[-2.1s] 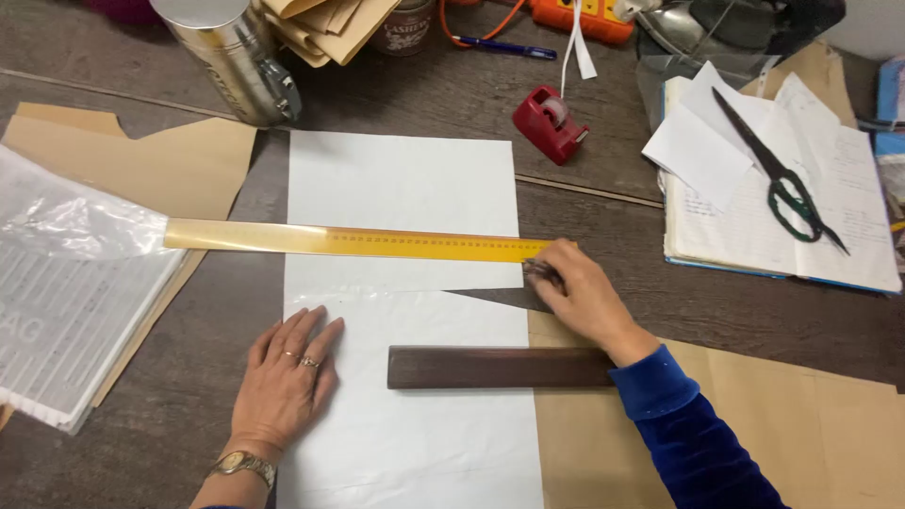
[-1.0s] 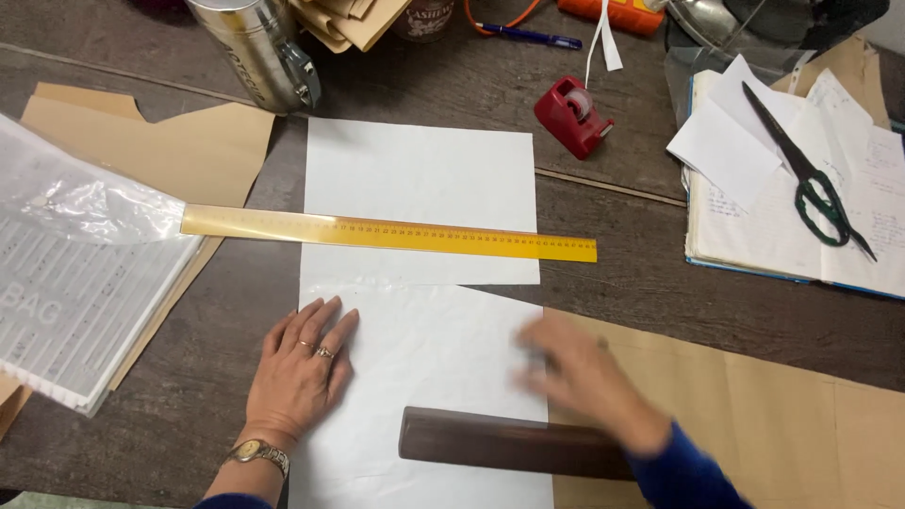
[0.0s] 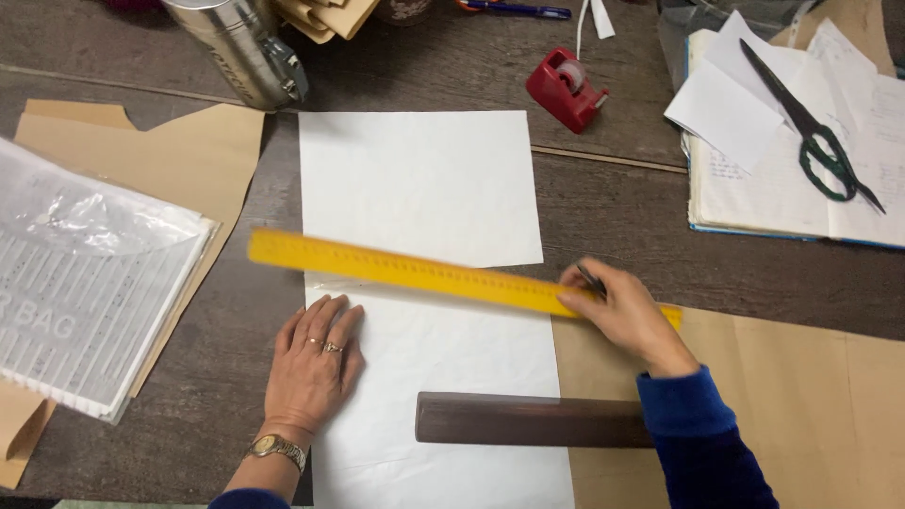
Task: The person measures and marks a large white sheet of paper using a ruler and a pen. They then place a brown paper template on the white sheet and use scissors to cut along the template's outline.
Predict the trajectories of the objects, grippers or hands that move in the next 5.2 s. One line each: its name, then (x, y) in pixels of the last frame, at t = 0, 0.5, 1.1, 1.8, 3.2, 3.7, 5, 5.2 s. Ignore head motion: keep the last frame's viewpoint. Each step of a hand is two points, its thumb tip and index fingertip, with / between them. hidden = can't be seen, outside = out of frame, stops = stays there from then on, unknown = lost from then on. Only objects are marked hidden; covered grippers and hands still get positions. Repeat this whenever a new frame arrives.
yellow ruler: (460, 283) (462, 307) (466, 301) (495, 292) (496, 283) (493, 281) stops
black and silver pen: (591, 280) (671, 322) (746, 357) (679, 343) stops
left hand: (353, 343)/(358, 309) (354, 344)/(340, 293) (357, 337)/(351, 289) (344, 312)/(339, 269) (345, 308)/(326, 259) (346, 310)/(337, 258) stops
right hand: (561, 297)/(564, 291) (671, 298)/(678, 271) (722, 346)/(742, 330) (657, 333)/(690, 317) (652, 331)/(683, 318) stops

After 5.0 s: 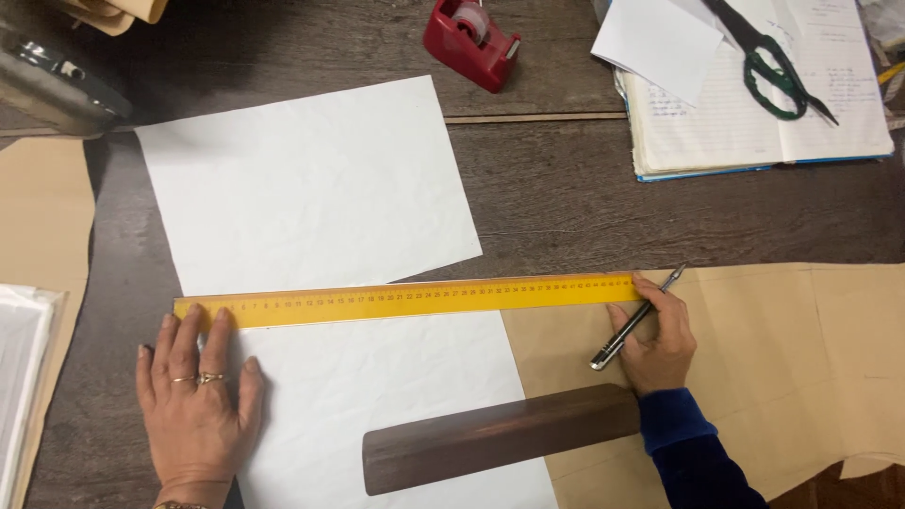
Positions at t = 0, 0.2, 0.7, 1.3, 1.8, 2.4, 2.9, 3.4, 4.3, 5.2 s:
black and silver pen: (638, 317) (637, 318) (636, 319) (635, 317) (636, 318) (637, 317) (641, 324) (640, 325) (234, 258) (352, 265)
left hand: (250, 363)/(224, 315) (250, 363)/(223, 314) (251, 363)/(224, 314) (251, 364)/(222, 311) (247, 363)/(242, 316) (249, 364)/(242, 314) (258, 366)/(243, 312) (304, 376)/(287, 313) (318, 381)/(284, 315) (321, 380)/(291, 314)
right hand: (611, 307)/(640, 287) (613, 305)/(639, 287) (612, 306)/(640, 285) (611, 305)/(638, 287) (612, 306)/(639, 288) (610, 306)/(639, 286) (624, 304)/(640, 289) (625, 304)/(636, 294) (194, 281)/(200, 269) (319, 288)/(321, 277)

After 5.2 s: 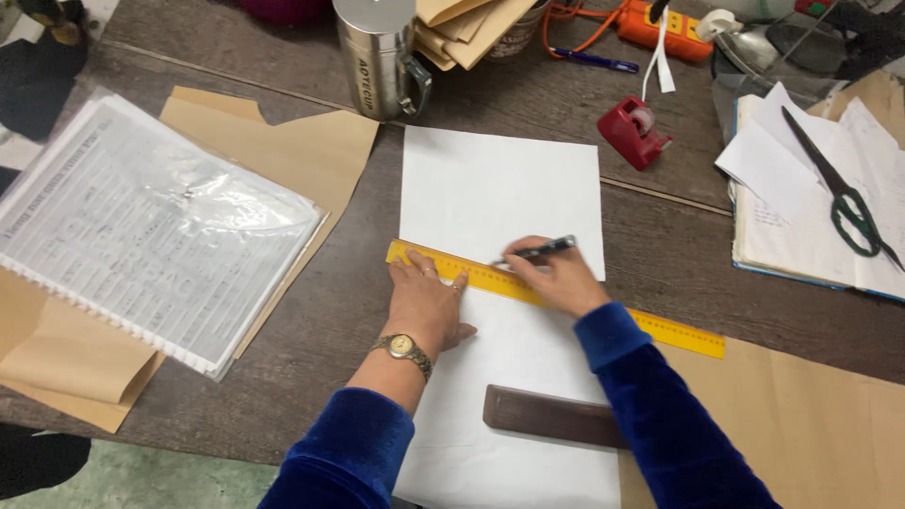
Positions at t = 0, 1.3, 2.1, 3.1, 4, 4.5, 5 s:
yellow ruler: (552, 297) (549, 297) (557, 298) (501, 322) hidden hidden (362, 401)
dark wooden block: (587, 421) (601, 429) (230, 266) (216, 289) stops
black and silver pen: (536, 252) (590, 278) (591, 279) (578, 318) (698, 221) (658, 127) (730, 241)
red tape dispenser: (632, 133) (632, 133) (632, 133) (632, 133) (632, 133) (638, 124) (654, 120)
left hand: (476, 331)/(462, 279) (571, 430)/(579, 411) (238, 330)/(180, 315) (487, 379)/(473, 340) unknown
right hand: (509, 260)/(506, 255) (585, 323)/(601, 297) (587, 320)/(600, 304) (563, 343)/(574, 339) (680, 231)/(689, 234) (644, 156)/(673, 131) (710, 269)/(719, 266)

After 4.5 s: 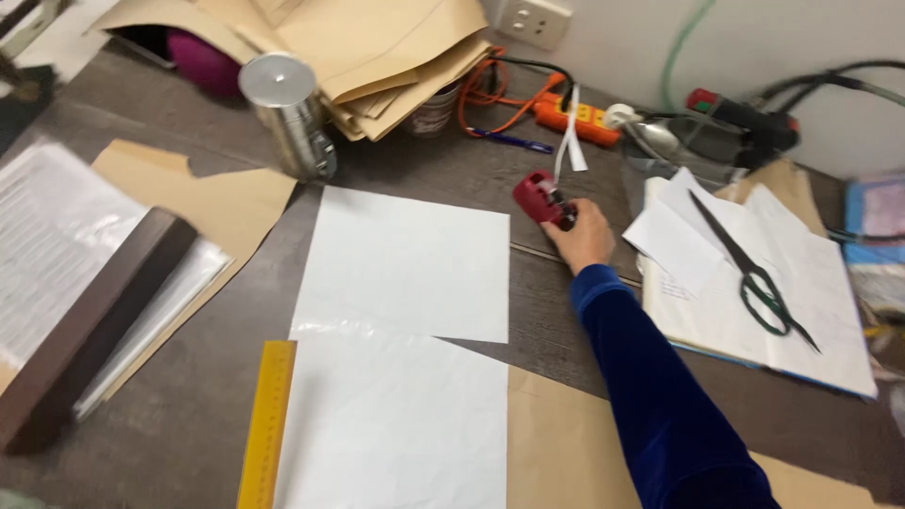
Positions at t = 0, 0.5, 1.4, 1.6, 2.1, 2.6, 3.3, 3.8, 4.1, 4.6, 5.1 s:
yellow ruler: hidden (239, 461) (277, 365) (237, 395) (252, 377) (255, 362) (251, 383) (237, 396) (243, 396) (249, 399) (263, 391)
black and silver pen: (557, 202) (623, 312) (606, 312) (513, 325) (426, 321) (422, 325) (422, 328) (420, 328) stops
right hand: (546, 228)/(571, 207) (605, 340)/(616, 337) (612, 287)/(568, 304) (498, 305)/(489, 294) (407, 328)/(407, 304) (405, 331)/(407, 313) (405, 331)/(406, 315) (401, 334)/(405, 319) stops

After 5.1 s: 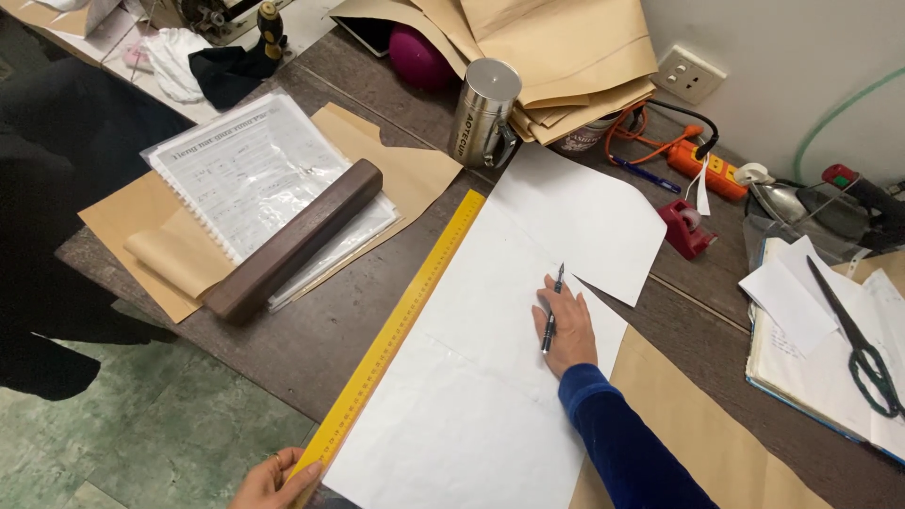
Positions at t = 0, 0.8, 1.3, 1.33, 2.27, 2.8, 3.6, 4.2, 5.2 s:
left hand: (319, 463)/(320, 463) (317, 458)/(325, 465) (322, 458)/(328, 467) (322, 458)/(327, 468) (324, 460)/(321, 484) (320, 457)/(321, 480) (318, 452)/(322, 476) (330, 465)/(321, 492) (336, 467)/(326, 485)

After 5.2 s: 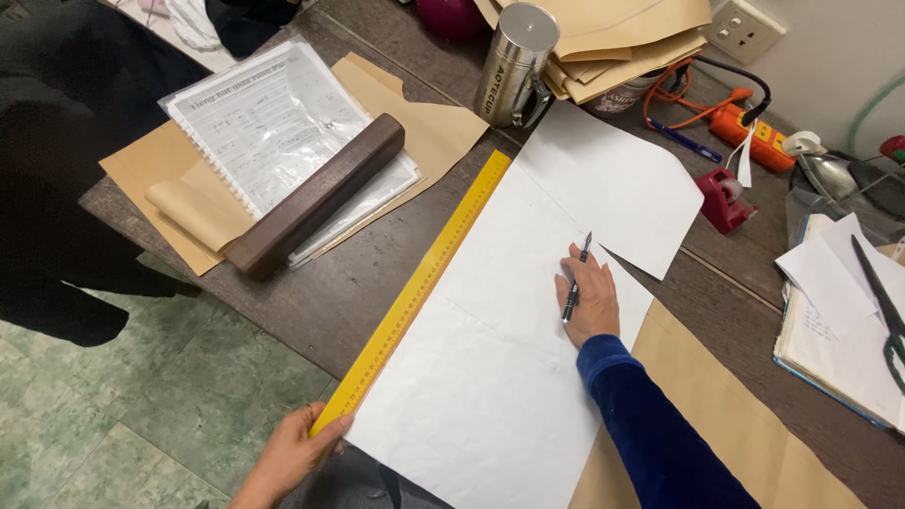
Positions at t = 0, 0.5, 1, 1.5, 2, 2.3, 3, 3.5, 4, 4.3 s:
yellow ruler: (416, 288) (420, 290) (421, 288) (411, 291) (405, 294) (402, 294) (407, 276) (370, 249) (389, 217) (389, 217)
black and silver pen: (577, 279) (577, 280) (578, 278) (577, 279) (578, 279) (578, 279) (578, 277) (580, 278) (584, 280) (633, 291)
left hand: (351, 417)/(341, 434) (349, 420)/(345, 424) (347, 418)/(342, 428) (347, 413)/(330, 428) (334, 407)/(339, 425) (326, 401)/(338, 424) (316, 393)/(324, 406) (285, 360)/(296, 371) (344, 361)/(345, 327) (478, 396)/(477, 349)
right hand: (560, 280)/(563, 264) (561, 280)/(564, 265) (561, 279)/(565, 264) (562, 281)/(564, 265) (558, 279)/(565, 267) (559, 278)/(565, 267) (561, 277)/(565, 261) (565, 277)/(569, 262) (569, 277)/(573, 265) (619, 283)/(626, 264)

